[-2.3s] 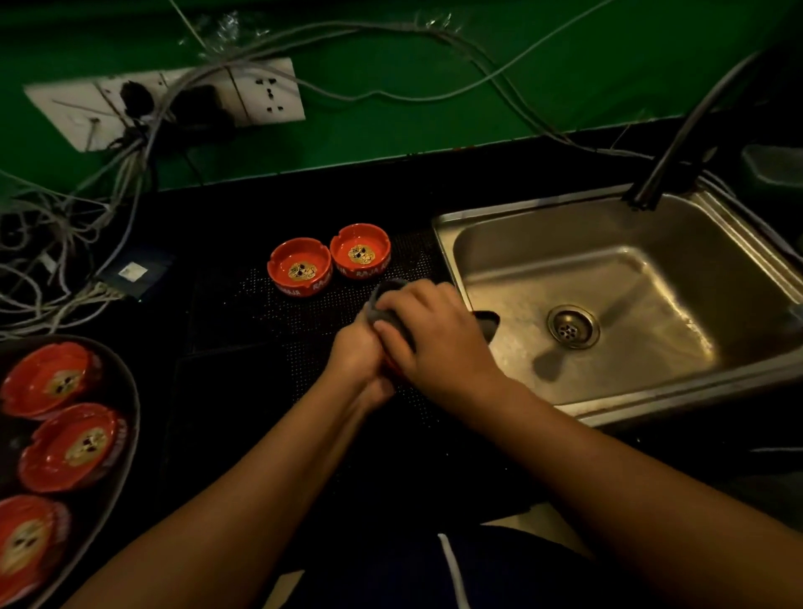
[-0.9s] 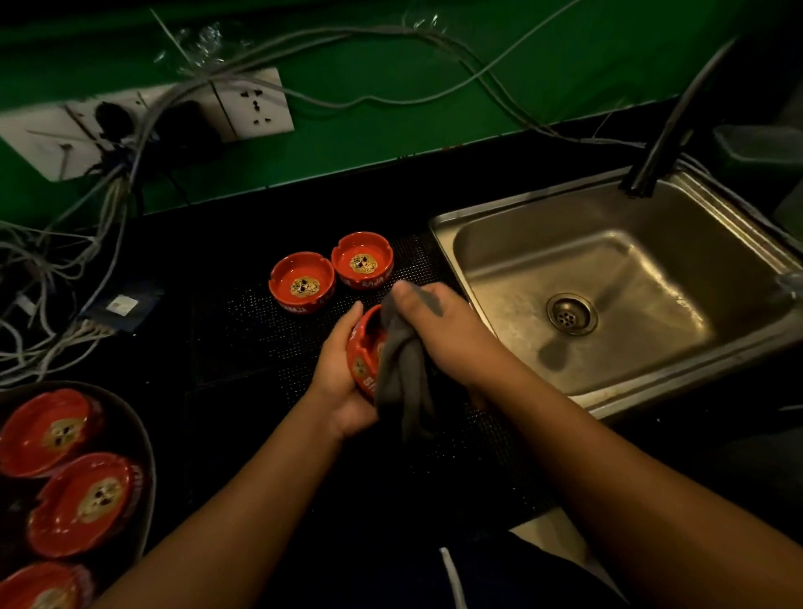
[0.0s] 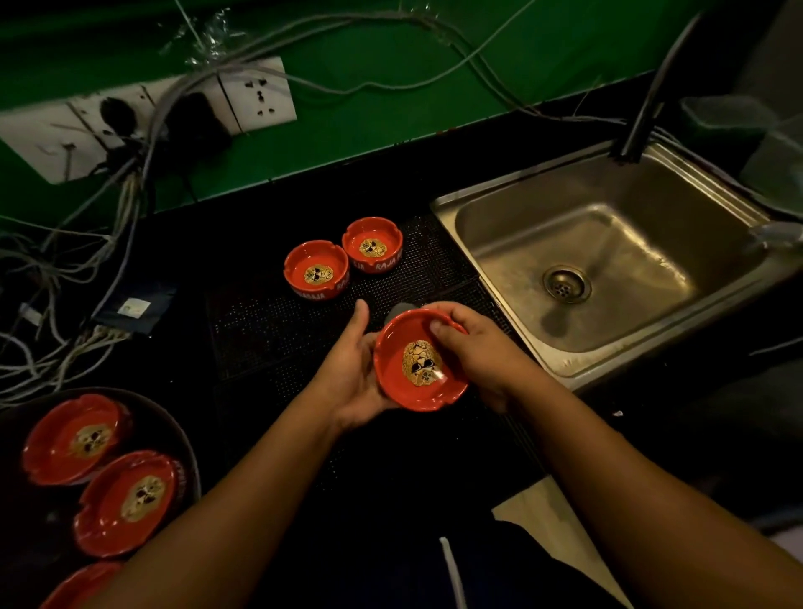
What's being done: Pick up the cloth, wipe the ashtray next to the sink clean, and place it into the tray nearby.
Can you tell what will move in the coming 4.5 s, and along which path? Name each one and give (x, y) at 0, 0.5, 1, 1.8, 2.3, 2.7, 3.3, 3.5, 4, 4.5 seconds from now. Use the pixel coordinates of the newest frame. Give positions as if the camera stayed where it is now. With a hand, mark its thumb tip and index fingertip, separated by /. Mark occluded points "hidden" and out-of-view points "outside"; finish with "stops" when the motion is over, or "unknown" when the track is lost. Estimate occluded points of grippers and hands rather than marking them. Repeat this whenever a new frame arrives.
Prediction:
grey and green cloth: (401, 311) (404, 333) (425, 324) (455, 297) (389, 387) outside outside outside outside (354, 310)
red ashtray: (422, 360) (447, 348) (450, 390) (489, 294) (406, 332) (204, 447) outside outside outside outside
left hand: (368, 300)/(417, 325) (419, 310)/(421, 306) (447, 345)/(450, 338) (458, 275)/(470, 278) (367, 356)/(380, 360) (0, 599)/outside outside outside outside (315, 303)/(312, 293)
right hand: (428, 322)/(415, 313) (468, 317)/(463, 321) (443, 330)/(445, 342) (456, 270)/(426, 306) (390, 309)/(384, 308) (185, 410)/(179, 415) outside outside outside (366, 266)/(323, 301)

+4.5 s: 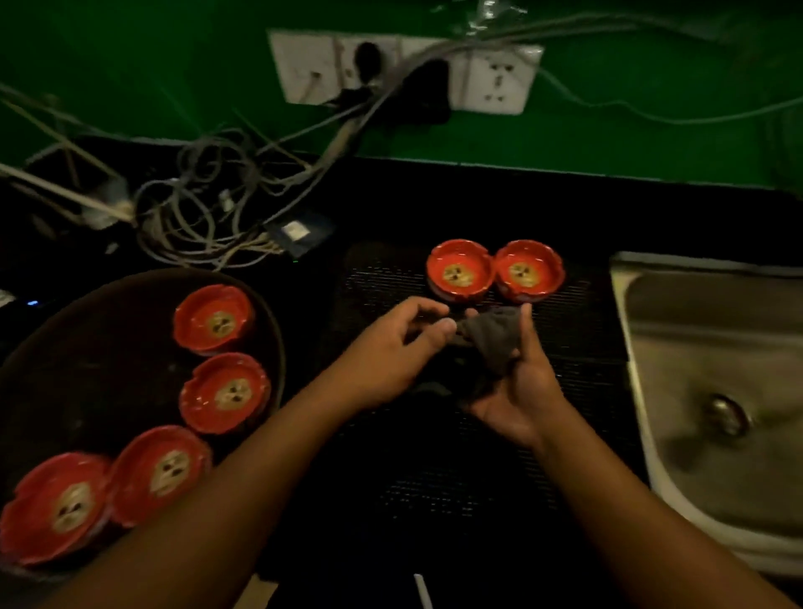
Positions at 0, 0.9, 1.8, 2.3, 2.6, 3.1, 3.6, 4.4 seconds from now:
grey and green cloth: (483, 345) (615, 365) (604, 449) (537, 422) (492, 432) (519, 376) (518, 425) (483, 427)
red ashtray: (528, 270) (531, 272) (530, 361) (499, 426) (487, 410) (497, 401) (506, 396) (491, 402)
left hand: (451, 323)/(453, 310) (516, 248)/(511, 233) (511, 356)/(516, 344) (501, 368)/(553, 420) (477, 347)/(541, 407) (494, 339)/(555, 376) (505, 343)/(554, 405) (504, 340)/(548, 406)
right hand: (518, 306)/(453, 315) (651, 334)/(614, 333) (633, 437)/(621, 414) (514, 432)/(548, 389) (480, 477)/(485, 416) (507, 386)/(525, 360) (526, 371)/(500, 397) (486, 458)/(464, 399)

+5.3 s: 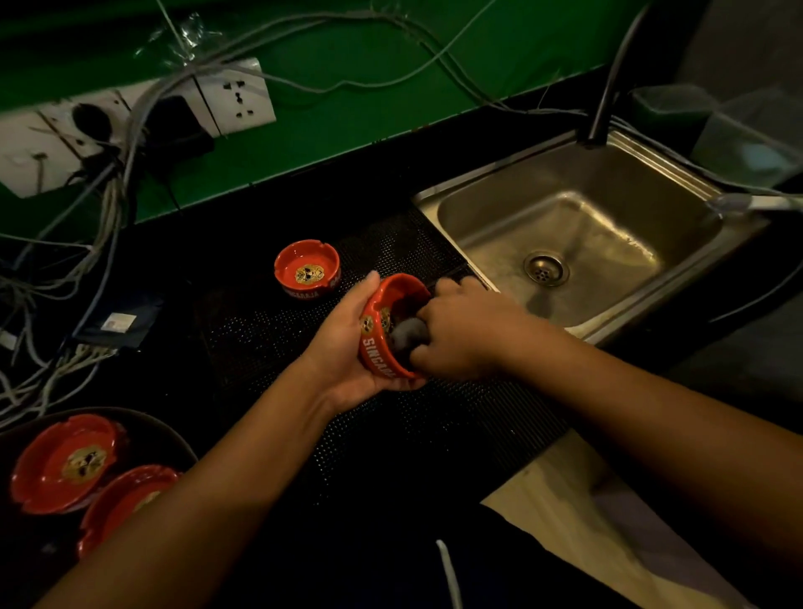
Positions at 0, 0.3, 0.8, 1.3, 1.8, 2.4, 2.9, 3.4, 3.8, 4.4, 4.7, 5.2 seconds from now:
grey and green cloth: (409, 334) (407, 346) (420, 346) (509, 282) (428, 292) (406, 298) (385, 306) (439, 301) (434, 290) (449, 288) (435, 290) (419, 302)
red ashtray: (394, 326) (389, 331) (410, 346) (434, 341) (439, 348) (455, 337) (438, 322) (449, 360) (449, 337) (471, 307) (457, 343) (457, 345)
left hand: (375, 275)/(428, 302) (371, 289)/(430, 316) (387, 299)/(441, 324) (399, 293)/(450, 318) (414, 288)/(450, 308) (438, 301)/(433, 298) (401, 289)/(419, 301) (441, 303)/(438, 265) (436, 282)/(450, 275) (452, 278)/(464, 265) (435, 272)/(456, 271) (438, 272)/(443, 277)
right hand: (410, 352)/(417, 334) (390, 352)/(384, 357) (435, 343)/(417, 309) (511, 280)/(517, 267) (443, 317)/(436, 300) (462, 301)/(464, 301) (423, 356)/(445, 352) (446, 287)/(422, 309) (456, 281)/(428, 295) (479, 255)/(448, 272) (446, 275)/(421, 295) (452, 264)/(461, 313)

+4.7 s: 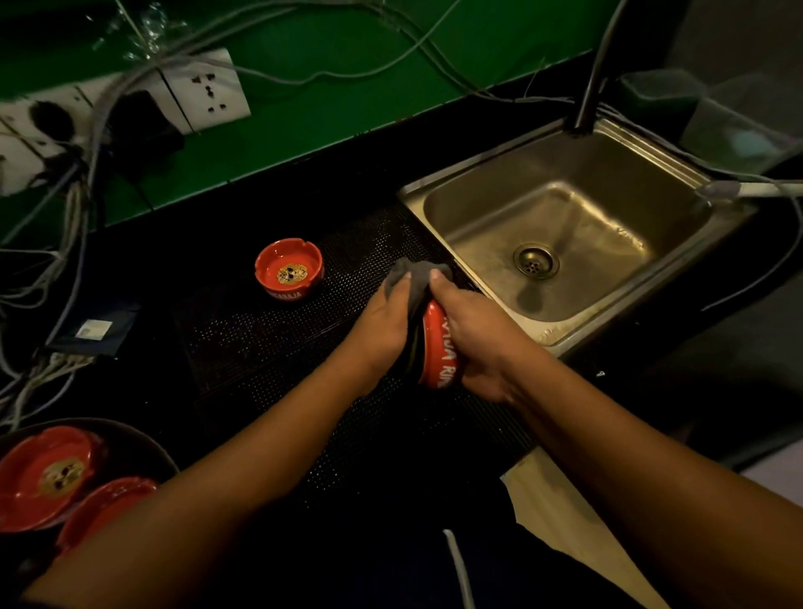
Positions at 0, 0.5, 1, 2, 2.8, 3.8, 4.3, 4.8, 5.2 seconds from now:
grey and green cloth: (415, 291) (399, 304) (369, 280) (364, 297) (400, 391) (488, 304) (411, 347) (437, 296) (429, 290)
red ashtray: (439, 345) (437, 348) (427, 317) (426, 298) (401, 328) (412, 338) (410, 378) (403, 318) (409, 330)
left hand: (415, 273)/(437, 270) (417, 273)/(423, 278) (380, 261)/(395, 258) (358, 280)/(384, 288) (376, 295)/(412, 300) (377, 277)/(409, 318) (402, 312)/(412, 324) (377, 286)/(397, 282) (382, 272)/(404, 285)
right hand: (426, 276)/(401, 296) (431, 265)/(441, 315) (447, 284)/(419, 292) (477, 261)/(431, 280) (457, 276)/(430, 300) (506, 267)/(496, 278) (419, 312)/(424, 321) (459, 272)/(426, 281) (432, 267)/(411, 291)

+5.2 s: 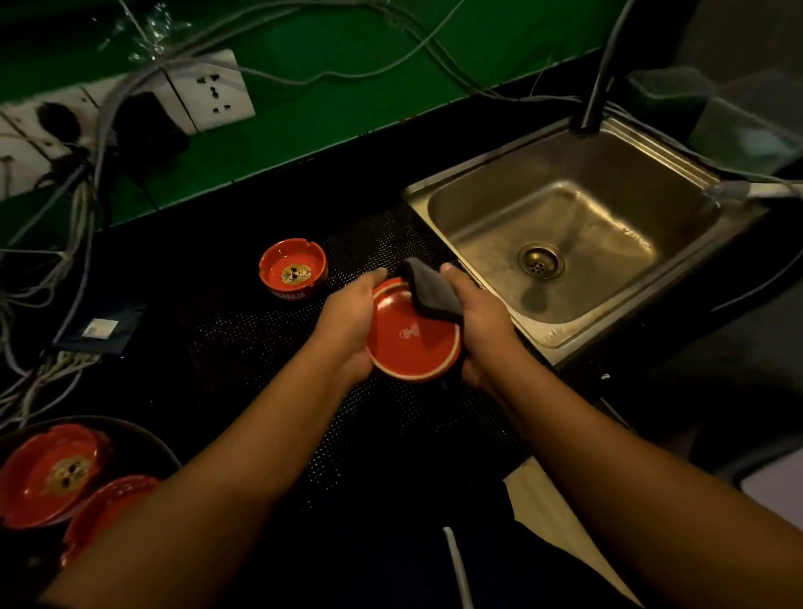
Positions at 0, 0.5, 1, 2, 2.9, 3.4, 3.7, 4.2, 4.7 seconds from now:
grey and green cloth: (433, 291) (454, 284) (447, 344) (404, 325) (453, 302) (451, 314) (453, 393) (400, 344) (468, 280)
red ashtray: (413, 331) (421, 318) (390, 298) (371, 327) (396, 336) (387, 344) (415, 346) (457, 311) (494, 271)
left hand: (386, 273)/(408, 286) (386, 269)/(410, 291) (336, 284)/(372, 286) (334, 300)/(371, 304) (374, 299)/(401, 319) (356, 337)/(372, 304) (336, 310)/(381, 316) (373, 307)/(411, 313) (513, 302)/(489, 286)
right hand: (436, 268)/(415, 292) (441, 266)/(426, 287) (461, 296)/(445, 327) (408, 358)/(398, 323) (393, 396)/(397, 335) (460, 274)/(439, 289) (429, 321)/(422, 303) (476, 285)/(459, 272) (497, 281)/(479, 279)

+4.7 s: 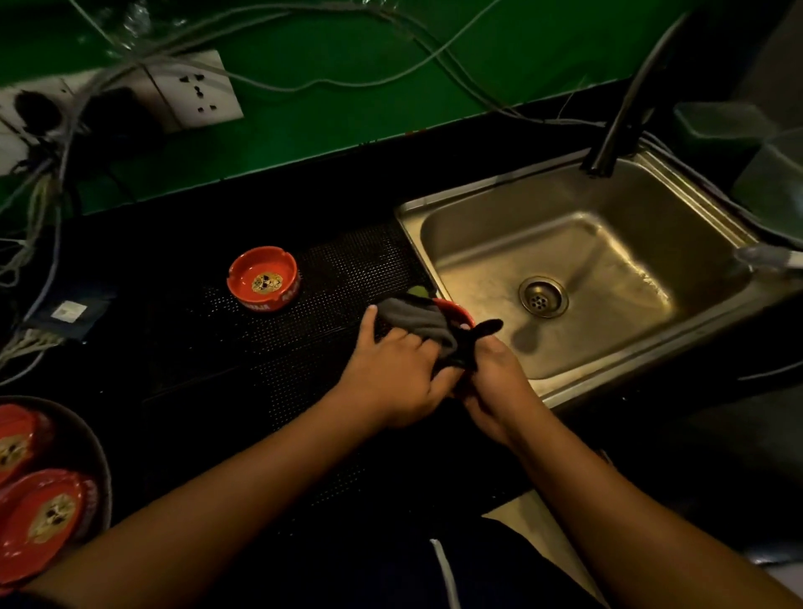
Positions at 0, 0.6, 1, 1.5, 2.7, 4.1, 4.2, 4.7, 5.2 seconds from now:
grey and green cloth: (420, 326) (445, 316) (396, 339) (61, 575) outside (395, 317) (402, 319) (417, 389) (405, 356)
red ashtray: (452, 320) (476, 321) (421, 320) (169, 410) outside hidden hidden hidden hidden
red ashtray: (263, 279) (263, 279) (263, 279) (263, 279) hidden (278, 281) (296, 279) (331, 319) (340, 359)
left hand: (459, 362)/(446, 335) (492, 362)/(458, 325) (412, 356)/(412, 337) (55, 519)/outside outside (246, 272)/(246, 262) (263, 272)/(263, 246) (321, 349)/(319, 313) (324, 349)/(326, 346)
right hand: (454, 332)/(435, 327) (489, 301)/(468, 305) (429, 300)/(407, 311) (173, 362)/(163, 368) outside (393, 299)/(380, 298) (398, 299)/(384, 298) (420, 360)/(410, 354) (391, 355)/(422, 308)

